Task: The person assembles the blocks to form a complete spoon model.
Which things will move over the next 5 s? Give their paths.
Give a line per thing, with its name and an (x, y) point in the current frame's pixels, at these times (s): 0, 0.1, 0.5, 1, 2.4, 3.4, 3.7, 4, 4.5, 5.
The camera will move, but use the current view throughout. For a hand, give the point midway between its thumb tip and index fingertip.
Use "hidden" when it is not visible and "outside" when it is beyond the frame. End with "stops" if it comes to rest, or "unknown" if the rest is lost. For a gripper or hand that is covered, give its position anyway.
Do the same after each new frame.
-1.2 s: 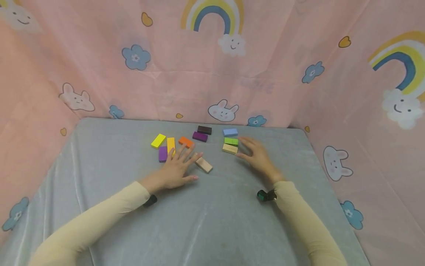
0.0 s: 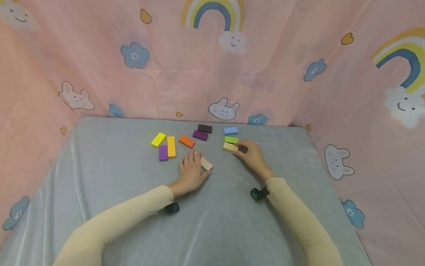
long plain wooden block: (204, 162) (204, 162) (204, 162) (204, 162) (208, 174) stops
short striped wooden block: (230, 147) (230, 147) (230, 147) (231, 147) (217, 152) (213, 154) (212, 154) (210, 155) stops
left hand: (212, 162) (212, 162) (211, 163) (212, 164) (214, 177) (209, 177) (208, 180) (209, 186) stops
right hand: (240, 148) (240, 148) (240, 148) (240, 149) (226, 152) (223, 155) (222, 155) (220, 155) stops

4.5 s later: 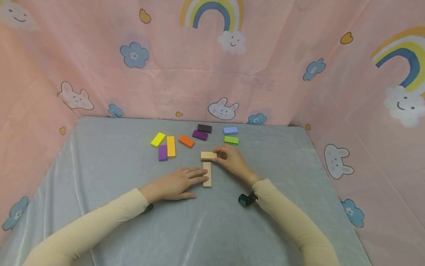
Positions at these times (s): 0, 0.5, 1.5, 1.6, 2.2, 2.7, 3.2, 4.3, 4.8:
right hand: (219, 155) (218, 156) (217, 158) (217, 158) (217, 158) (217, 159) (218, 157) (237, 139) (237, 141)

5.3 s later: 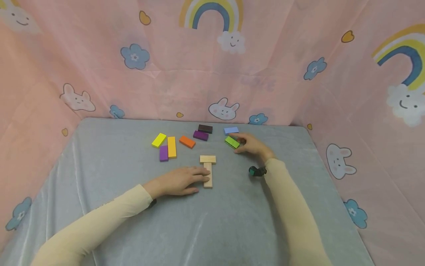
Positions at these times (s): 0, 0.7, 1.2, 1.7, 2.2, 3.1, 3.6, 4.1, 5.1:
green block: (232, 142) (232, 143) (233, 147) (230, 162) (222, 179) (210, 195) stops
right hand: (237, 143) (239, 143) (239, 147) (237, 162) (228, 181) (216, 197) (215, 198) stops

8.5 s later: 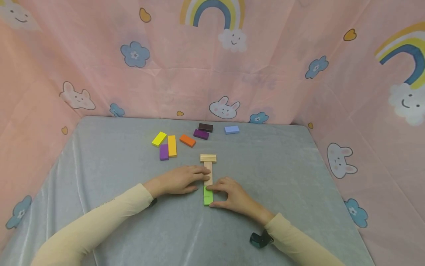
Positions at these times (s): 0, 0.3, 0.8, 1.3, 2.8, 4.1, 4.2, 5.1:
light blue block: (232, 129) (232, 129) (232, 129) (232, 129) (232, 130) (232, 129) (231, 129) (223, 164)
right hand: (214, 197) (214, 198) (215, 197) (222, 179) (239, 131) (238, 131) (238, 131) (231, 165)

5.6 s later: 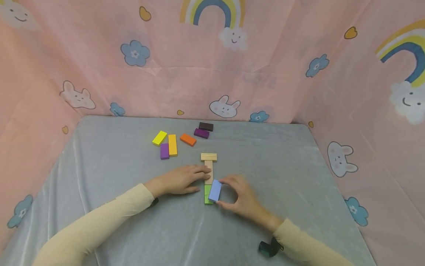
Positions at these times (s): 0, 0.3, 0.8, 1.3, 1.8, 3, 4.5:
light blue block: (215, 191) (210, 204) (209, 213) stops
right hand: (223, 191) (219, 203) (217, 212) stops

